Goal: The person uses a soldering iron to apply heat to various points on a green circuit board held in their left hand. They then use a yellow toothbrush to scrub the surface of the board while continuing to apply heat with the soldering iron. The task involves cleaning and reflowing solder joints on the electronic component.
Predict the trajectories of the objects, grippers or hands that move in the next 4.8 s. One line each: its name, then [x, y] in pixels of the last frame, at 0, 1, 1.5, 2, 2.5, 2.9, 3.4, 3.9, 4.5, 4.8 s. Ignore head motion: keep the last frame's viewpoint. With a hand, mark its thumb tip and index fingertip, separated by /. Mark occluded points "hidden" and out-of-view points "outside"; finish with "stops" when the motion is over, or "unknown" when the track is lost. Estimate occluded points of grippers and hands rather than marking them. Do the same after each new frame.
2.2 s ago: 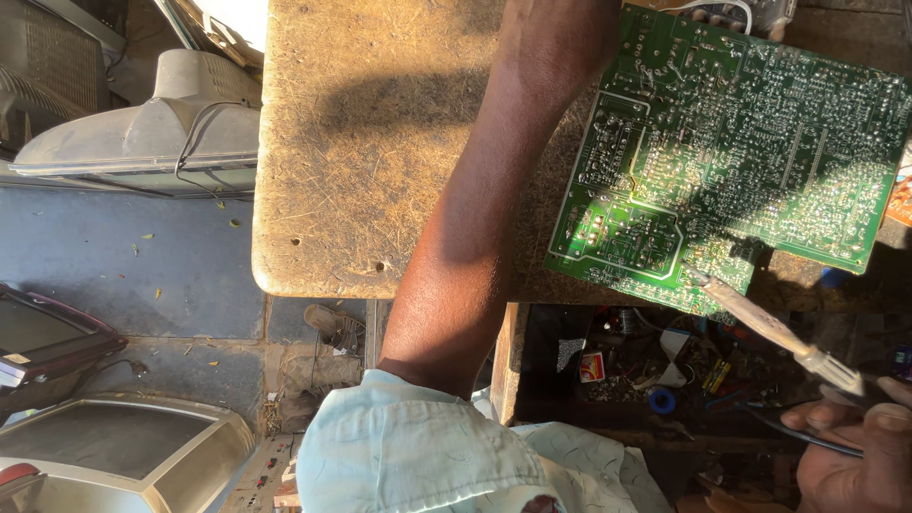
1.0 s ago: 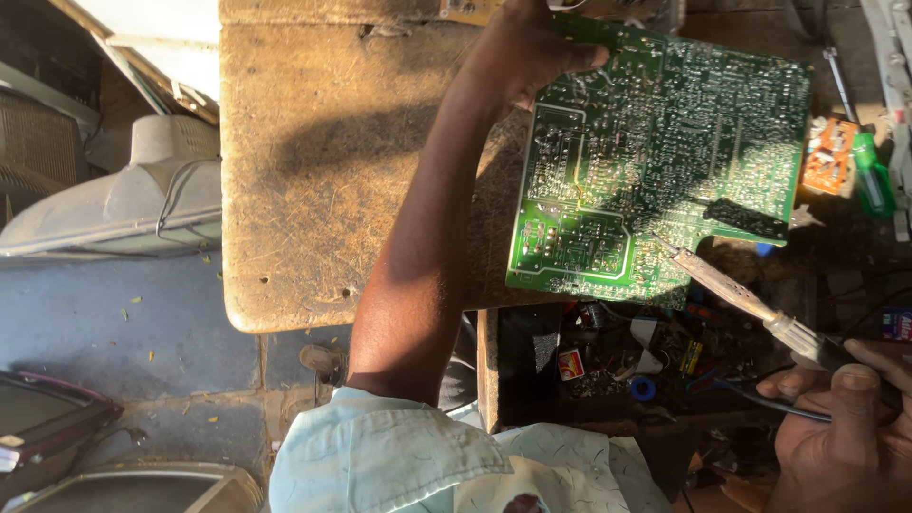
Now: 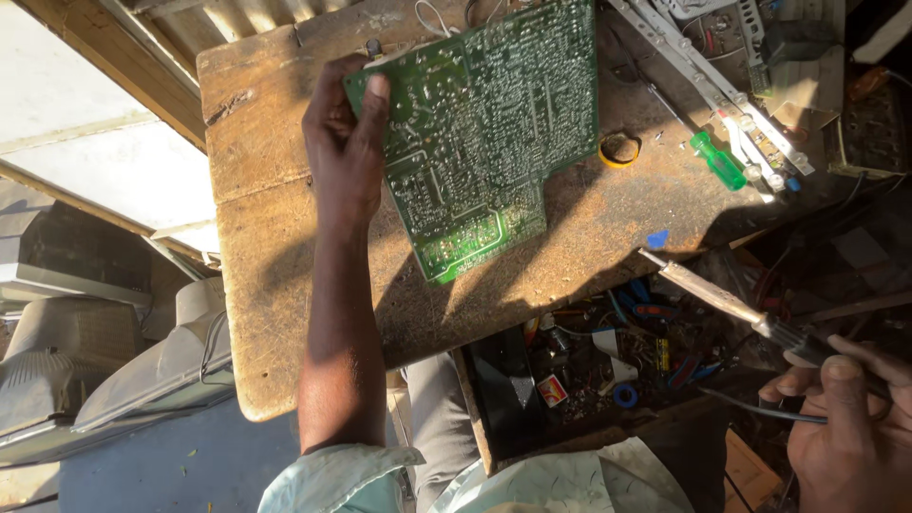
large green circuit board: [482, 131] [520, 75] [550, 71] [561, 72] [548, 72] [548, 69] [554, 69] [559, 72] [563, 74] [567, 74]
soldering iron: [760, 323] [750, 312] [716, 290] [707, 232] [694, 228] [688, 223] [695, 216] [705, 204] [698, 213] [711, 198]
left hand: [381, 80]/[379, 67] [425, 95]/[436, 114] [415, 114]/[433, 111] [438, 119]/[438, 90] [437, 122]/[441, 102] [439, 122]/[442, 101] [436, 125]/[440, 94] [436, 126]/[438, 87] [439, 129]/[441, 86] [441, 130]/[445, 83]
right hand: [840, 367]/[837, 360] [817, 354]/[814, 347] [782, 326]/[783, 321] [770, 269]/[771, 265] [754, 256]/[750, 251] [741, 255]/[742, 243] [755, 241]/[759, 228] [770, 216]/[771, 209] [763, 231]/[777, 214] [779, 206]/[781, 202]

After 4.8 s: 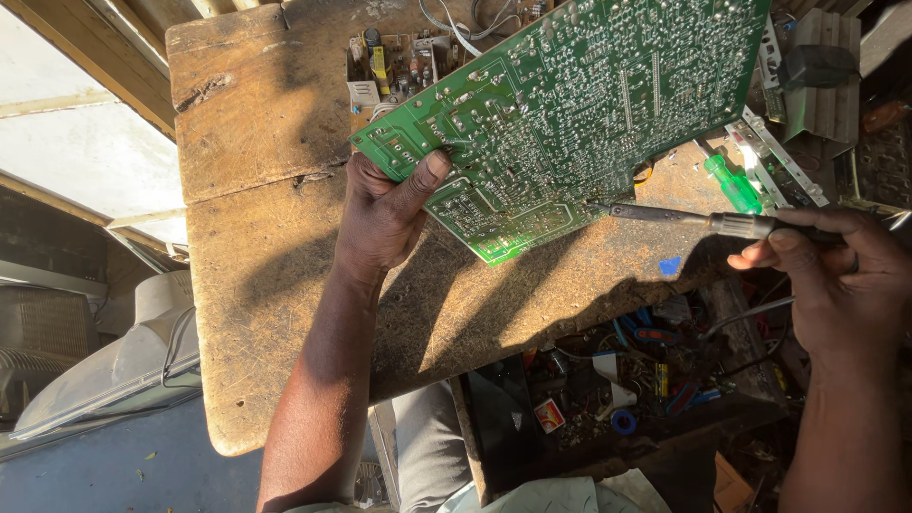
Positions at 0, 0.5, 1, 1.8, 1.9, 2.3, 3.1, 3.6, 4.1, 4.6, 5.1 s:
large green circuit board: [570, 108] [574, 111] [577, 109] [589, 115] [599, 124] [624, 146] [582, 128] [579, 95] [567, 97] stops
soldering iron: [712, 222] [714, 218] [715, 220] [721, 225] [720, 230] [763, 241] [799, 273] [710, 252] [704, 243] [705, 234] [715, 197]
left hand: [439, 166]/[442, 116] [443, 170]/[444, 121] [450, 173]/[450, 131] [450, 175]/[448, 136] [453, 178]/[452, 150] [466, 205]/[469, 184] [459, 168]/[465, 156] [443, 159]/[451, 140] stops
right hand: [782, 232]/[783, 228] [782, 224]/[785, 210] [784, 232]/[787, 215] [791, 241]/[796, 224] [792, 245]/[795, 226] [848, 272]/[860, 252] [869, 329]/[889, 308] [781, 286]/[782, 276] [768, 274]/[773, 261] [768, 257]/[771, 245] [781, 201]/[788, 185]

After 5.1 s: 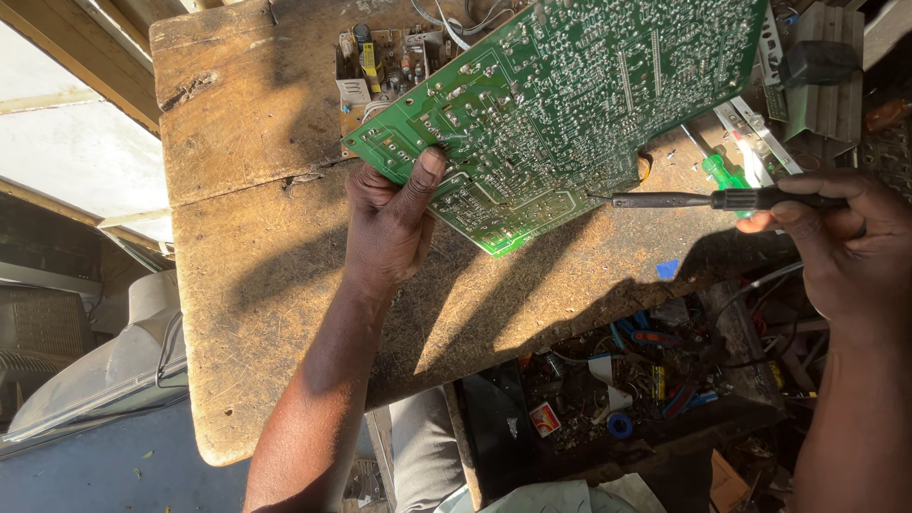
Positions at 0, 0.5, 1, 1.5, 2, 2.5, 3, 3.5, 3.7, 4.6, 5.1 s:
large green circuit board: [564, 103] [574, 103] [587, 109] [590, 116] [608, 156] [531, 124] [531, 109] stops
soldering iron: [715, 200] [716, 192] [720, 208] [716, 213] [726, 242] [773, 254] [701, 247] [696, 239] [697, 235] [702, 193] [701, 186]
left hand: [432, 163]/[440, 145] [437, 162]/[447, 153] [445, 173]/[453, 144] [446, 180]/[457, 158] [447, 227]/[452, 201] [406, 185]/[420, 185] [398, 171]/[408, 151] [402, 170]/[415, 152] stops
right hand: [784, 204]/[790, 187] [786, 196]/[789, 174] [785, 213]/[795, 196] [789, 222]/[796, 206] [805, 262]/[815, 250] [841, 297]/[861, 278] [766, 271]/[767, 268] [761, 259]/[760, 254] [760, 253]/[761, 248] [780, 195]/[779, 171] [773, 186]/[775, 164]

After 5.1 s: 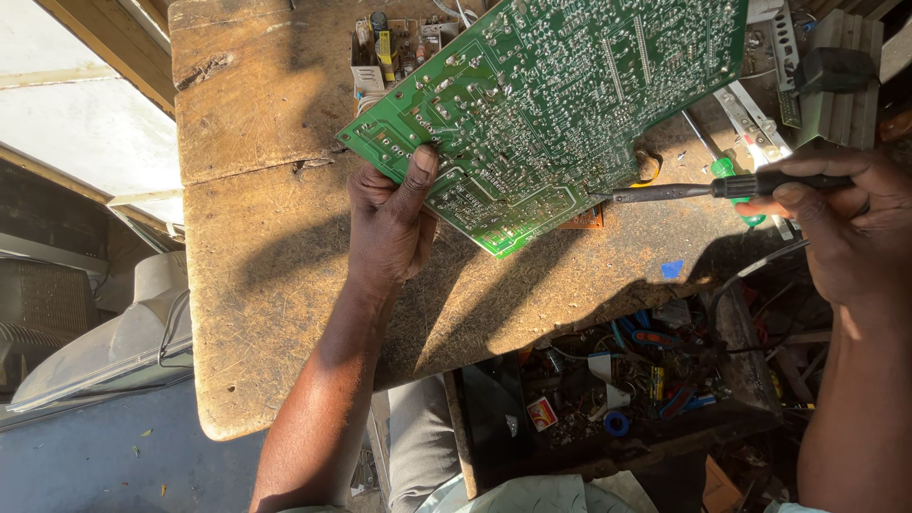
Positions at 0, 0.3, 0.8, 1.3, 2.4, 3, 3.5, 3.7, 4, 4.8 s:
large green circuit board: [553, 97] [554, 97] [562, 97] [571, 105] [546, 141] [517, 113] [530, 102] [525, 100] [530, 103] [532, 98]
soldering iron: [715, 188] [713, 188] [718, 200] [720, 211] [849, 253] [696, 177] hidden hidden hidden [867, 127]
left hand: [422, 158]/[435, 139] [424, 159]/[437, 141] [433, 164]/[439, 143] [439, 179]/[439, 144] [421, 174]/[434, 183] [382, 138]/[393, 109] [373, 136]/[388, 113] [368, 139]/[383, 116] [384, 139]/[398, 120] [412, 139]/[423, 127]
right hand: [789, 191]/[793, 169] [787, 191]/[790, 173] [797, 208]/[806, 188] [791, 220]/[806, 198] [908, 331]/[903, 315] [632, 241]/[655, 226] [566, 208]/[571, 196] [573, 192]/[583, 173] [655, 86]/[643, 72] [877, 200]/[872, 197]

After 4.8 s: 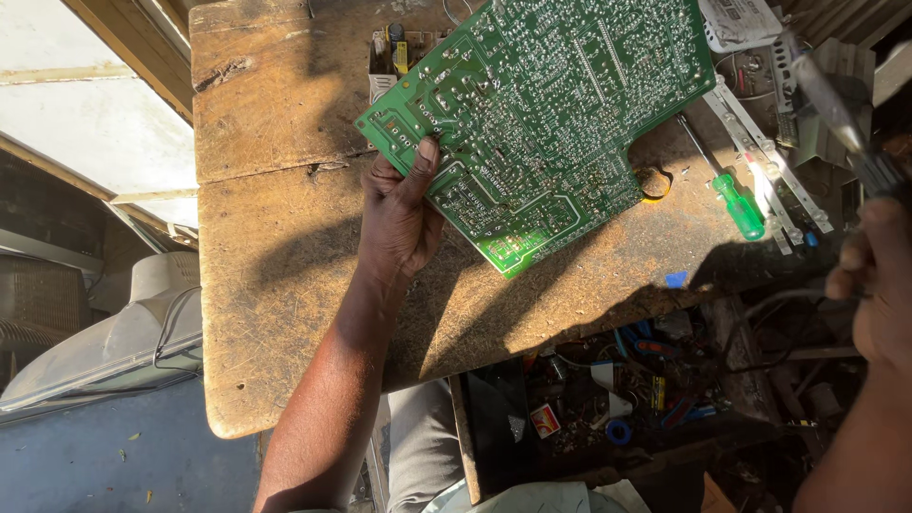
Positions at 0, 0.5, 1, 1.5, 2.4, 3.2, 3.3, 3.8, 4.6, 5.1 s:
large green circuit board: [544, 111] [559, 112] [559, 116] [558, 115] [558, 117] [567, 137] [571, 138] [612, 151] [557, 99] [567, 112]
soldering iron: [859, 150] [728, 265] [709, 264] [695, 264] [695, 261] [694, 267] [694, 268] [712, 263] [738, 281] [709, 268]
left hand: [428, 146]/[439, 135] [439, 147]/[450, 136] [442, 149]/[454, 139] [441, 150]/[452, 139] [442, 158]/[453, 143] [451, 210]/[450, 159] [455, 213]/[456, 165] [477, 223]/[475, 199] [458, 154]/[457, 121] [463, 164]/[460, 118]
right hand: [869, 219]/[864, 216] [783, 289]/[789, 286] [758, 286]/[760, 277] [735, 292]/[740, 281] [732, 284]/[741, 274] [729, 288]/[754, 280] [729, 290]/[752, 283] [758, 292]/[774, 289] [786, 315]/[788, 306] [757, 296]/[759, 289]

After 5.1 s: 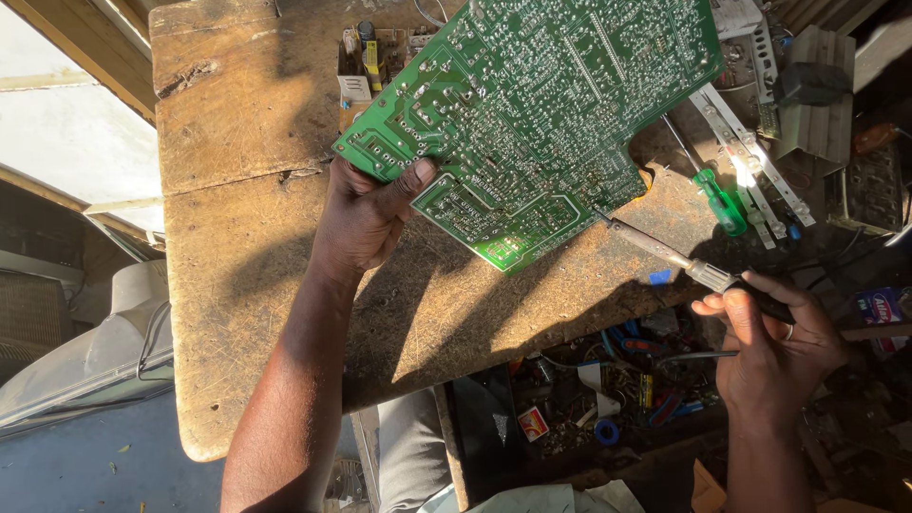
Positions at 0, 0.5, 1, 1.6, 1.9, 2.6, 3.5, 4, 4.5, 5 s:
large green circuit board: [536, 111] [536, 112] [537, 109] [533, 108] [536, 109] [536, 111] [514, 102] stops
soldering iron: [690, 266] [682, 267] [682, 264] [686, 252] [684, 255] [715, 262] [690, 252] [684, 253] [685, 250] [698, 235]
left hand: [429, 169]/[424, 121] [430, 171]/[424, 124] [428, 172]/[425, 123] [426, 172]/[423, 118] [427, 174]/[423, 120] [444, 193]/[442, 169] [413, 170]/[406, 115] [415, 171]/[405, 110] [412, 173]/[405, 118] [412, 172]/[408, 128]
right hand: [738, 294]/[740, 287] [724, 293]/[730, 284] [724, 292]/[731, 282] [727, 274]/[735, 270] [723, 277]/[733, 267] [769, 294]/[776, 290] [736, 278]/[739, 275] [728, 278]/[732, 272] [733, 272]/[736, 268] [744, 253]/[747, 246]

